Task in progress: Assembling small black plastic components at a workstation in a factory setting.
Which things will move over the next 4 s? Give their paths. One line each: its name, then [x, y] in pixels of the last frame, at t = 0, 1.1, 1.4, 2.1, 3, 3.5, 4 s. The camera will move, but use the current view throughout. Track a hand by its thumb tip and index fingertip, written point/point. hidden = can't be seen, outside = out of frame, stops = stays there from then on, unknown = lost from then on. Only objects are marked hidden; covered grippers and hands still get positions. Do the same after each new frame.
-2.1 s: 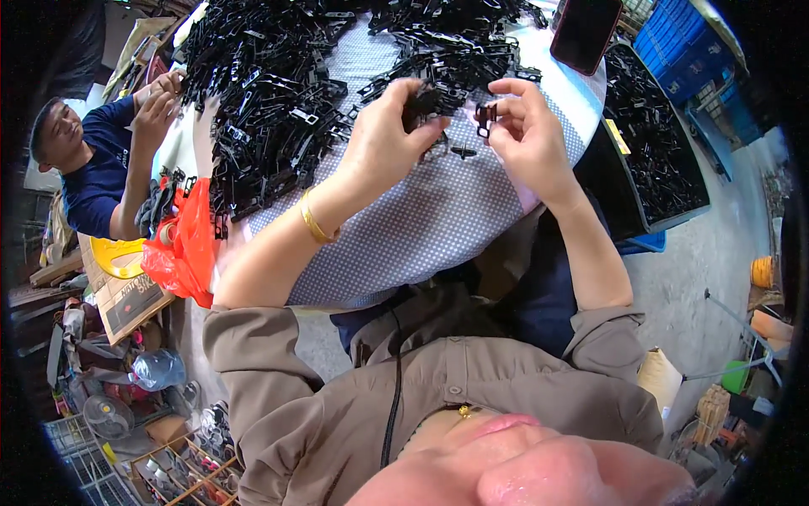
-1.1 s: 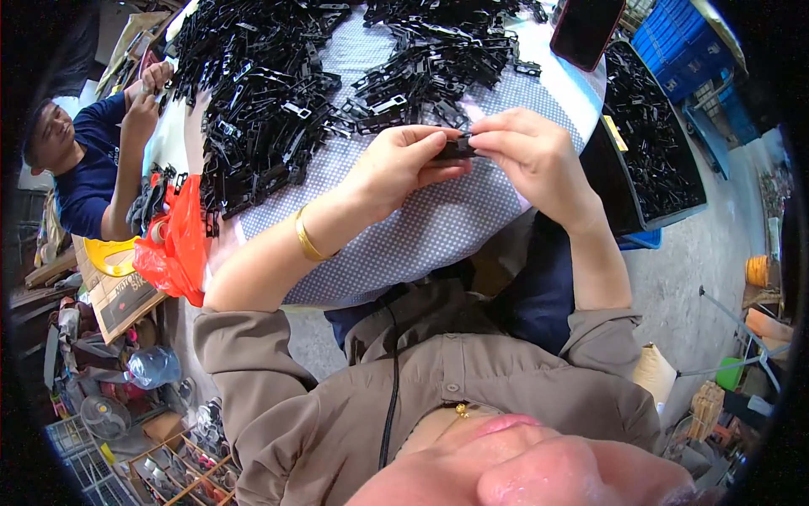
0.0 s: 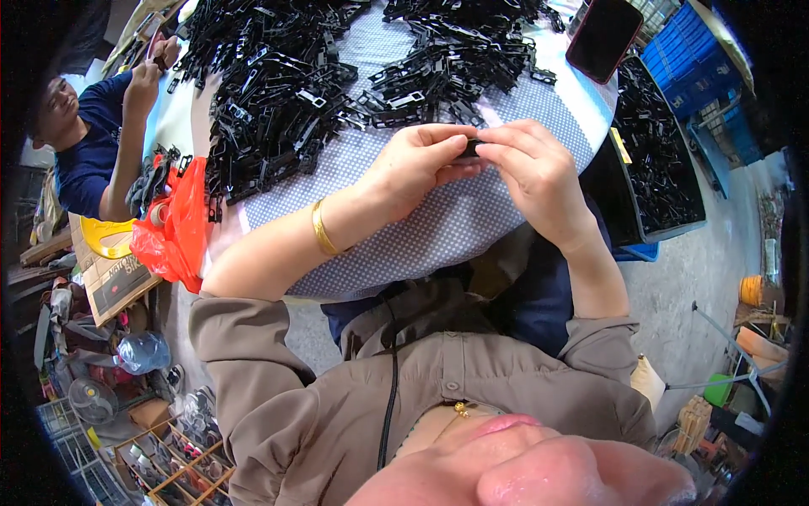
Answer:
black plastic buckle body: [469, 148] [494, 143] [484, 131] [485, 141] hidden hidden hidden
black plastic buckle frame: hidden [489, 4] [497, 126] [498, 141] hidden hidden hidden
left hand: [460, 135]/[476, 131] [469, 130]/[489, 127] [456, 118]/[479, 117] [480, 143]/[485, 115] [482, 204]/[505, 179] [379, 62]/[380, 59] [415, 29]/[431, 18]
right hand: [501, 160]/[489, 147] [480, 12]/outside [499, 144]/[498, 113] [503, 156]/[497, 126] [486, 119]/[481, 97] [504, 117]/[504, 103] [500, 117]/[500, 105]

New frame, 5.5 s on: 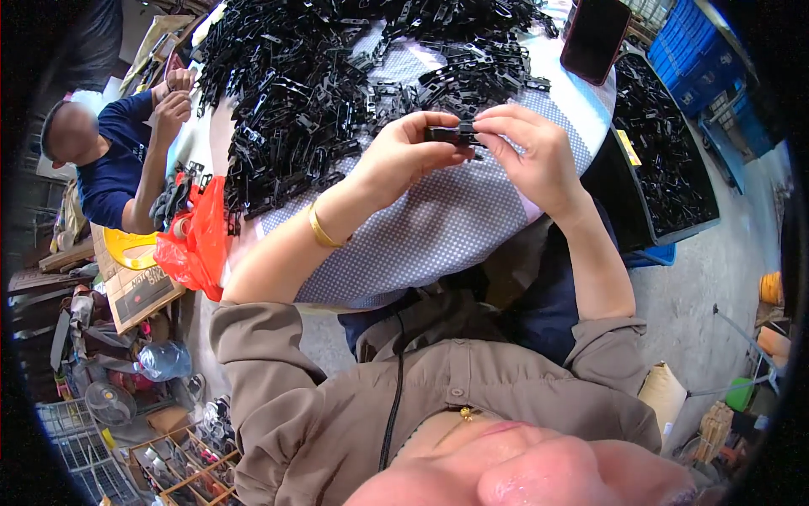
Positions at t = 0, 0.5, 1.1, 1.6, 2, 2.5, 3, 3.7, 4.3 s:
black plastic buckle body: [446, 134] [453, 140] [490, 161] [479, 143] [468, 135] [461, 142] [464, 142] hidden hidden
pile of black plastic parts: [288, 104] [288, 104] [288, 104] [288, 104] [288, 104] [288, 104] [288, 104] [263, 105] [270, 74]
left hand: [452, 145]/[457, 121] [442, 136]/[462, 127] [473, 150]/[491, 136] [451, 128]/[477, 125] [443, 127]/[468, 121] [465, 140]/[469, 119] [464, 149]/[469, 116] [350, 161]/[366, 129] [240, 75]/[232, 69]

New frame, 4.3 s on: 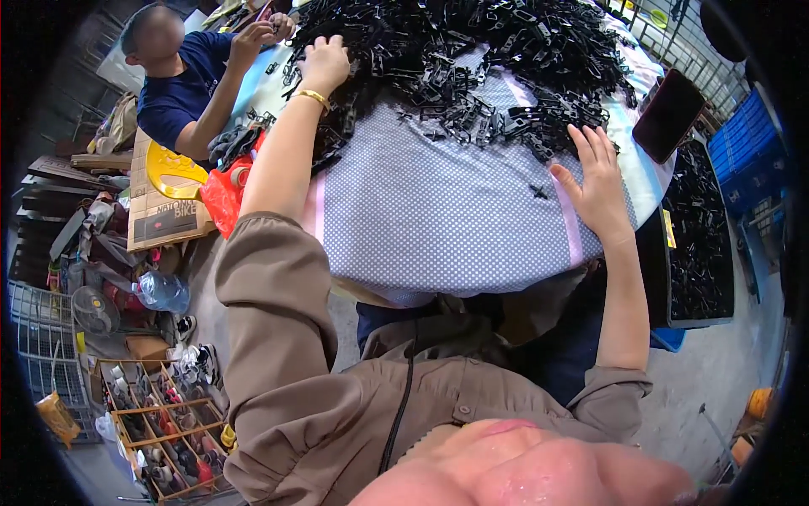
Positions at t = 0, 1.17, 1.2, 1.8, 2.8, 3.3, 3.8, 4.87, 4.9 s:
pile of black plastic parts: [373, 57] [374, 55] [367, 53] [410, 13] stops
handful of black plastic parts: hidden hidden hidden hidden hidden hidden [658, 266] [671, 288] [674, 289]
left hand: [343, 48]/[336, 39] [359, 24]/[344, 31] [378, 22]/[360, 24] [516, 3]/outside [517, 62]/[515, 44] [533, 59]/[523, 30] [677, 235]/[662, 228] [676, 277]/[668, 288] [681, 282]/[671, 292]
right hand: [557, 166]/[576, 127] [554, 165]/[574, 127] [556, 165]/[577, 128] [560, 179]/[576, 137] [570, 169]/[584, 137] [658, 201]/[669, 175] [644, 305]/[655, 278] [684, 271]/[687, 283] [687, 272]/[691, 284]

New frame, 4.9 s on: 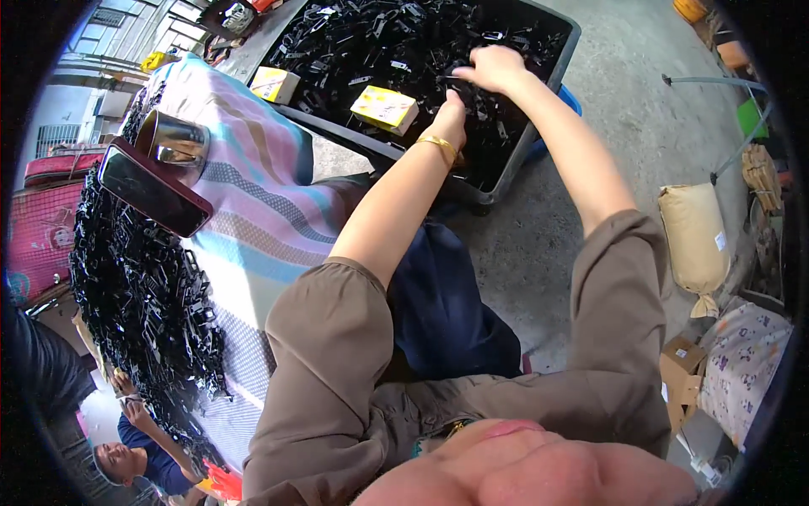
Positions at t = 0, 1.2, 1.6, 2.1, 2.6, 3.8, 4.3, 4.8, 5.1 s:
handful of black plastic parts: [474, 97] [487, 93] [461, 104] [442, 18] hidden hidden hidden hidden hidden
left hand: [466, 88]/[478, 101] [454, 85]/[459, 102] [421, 86]/[452, 88] [364, 18]/[398, 12] [42, 340]/[43, 352] [151, 341]/[143, 330] [126, 265]/[122, 255] [130, 254]/[121, 247] [136, 270]/[133, 262]
right hand: [453, 76]/[478, 68] [462, 86]/[485, 86] [438, 91]/[454, 87] [386, 13]/outside unknown

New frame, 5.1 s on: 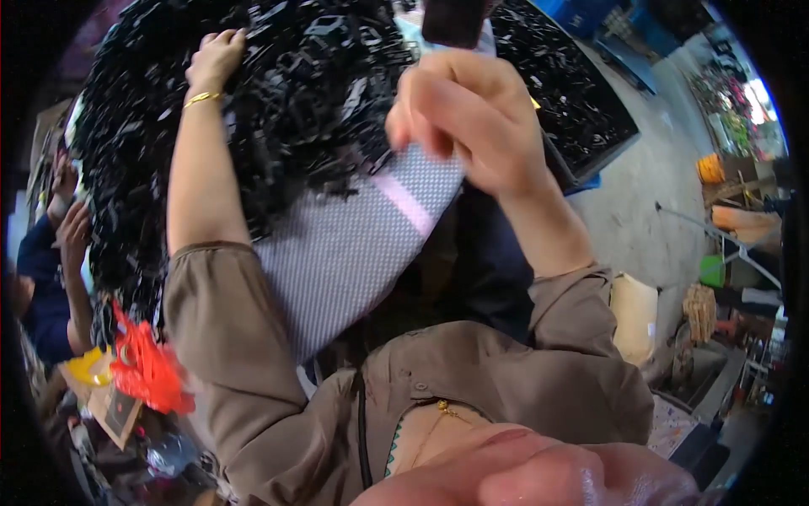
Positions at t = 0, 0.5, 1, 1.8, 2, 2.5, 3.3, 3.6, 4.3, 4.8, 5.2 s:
black plastic buckle body: hidden hidden [305, 148] [303, 174] [322, 192] [358, 204] [318, 205] [315, 207] [313, 200] [324, 190] [320, 175]
left hand: [239, 36]/[232, 32] [234, 21]/[235, 27] [299, 179]/[295, 136] [297, 201]/[296, 157] [310, 219]/[312, 174] [336, 230]/[351, 213] [317, 209]/[321, 174] [307, 210]/[314, 179] [305, 211]/[309, 182] [316, 204]/[317, 174] [305, 193]/[309, 163]
right hand: [427, 76]/[429, 142] [363, 136]/[366, 111] [331, 152]/[328, 130] [348, 183]/[346, 141] [356, 189]/[355, 163] [369, 169]/[358, 154] [330, 223]/[331, 207] [327, 224]/[316, 202] [322, 209]/[313, 180] [347, 181]/[324, 149] [360, 141]/[349, 118]

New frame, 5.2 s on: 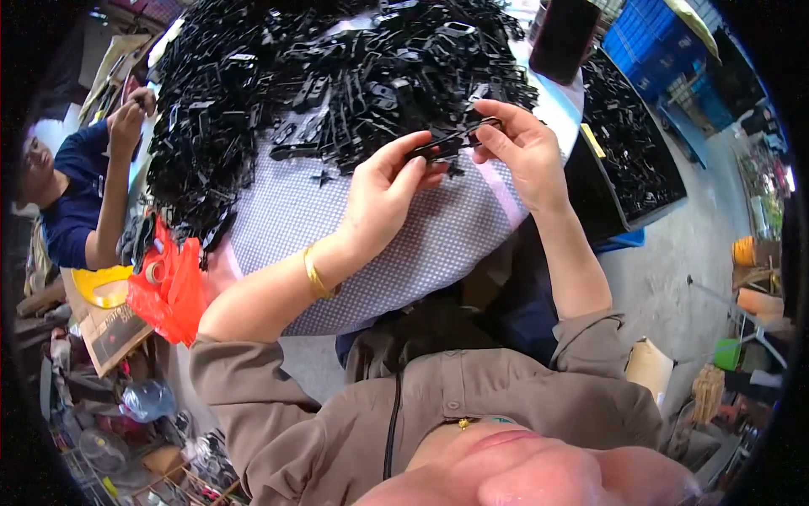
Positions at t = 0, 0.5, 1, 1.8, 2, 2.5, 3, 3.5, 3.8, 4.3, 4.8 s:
black plastic buckle body: [436, 148] [439, 153] [439, 160] [440, 148] [431, 149] [451, 164] [437, 141] [430, 153] [438, 156] hidden hidden
black plastic buckle frame: hidden hidden hidden hidden hidden [447, 34] [460, 137] [444, 154] [458, 157] hidden hidden
left hand: [421, 159]/[427, 136] [424, 160]/[433, 139] [426, 163]/[434, 141] [420, 144]/[435, 120] [418, 147]/[428, 122] [444, 163]/[451, 138] [408, 131]/[431, 123] [425, 152]/[432, 130] [437, 165]/[432, 123] [473, 274]/[500, 255] [361, 108]/[338, 85]
right hand: [483, 128]/[474, 108] [460, 162]/[456, 135] [456, 172]/[455, 148] [446, 160]/[441, 133] [447, 124]/[436, 118] [464, 39]/[478, 37] [460, 148]/[446, 118] [455, 163]/[438, 140] [455, 172]/[445, 140] [521, 107]/[516, 92] [516, 118]/[505, 93]

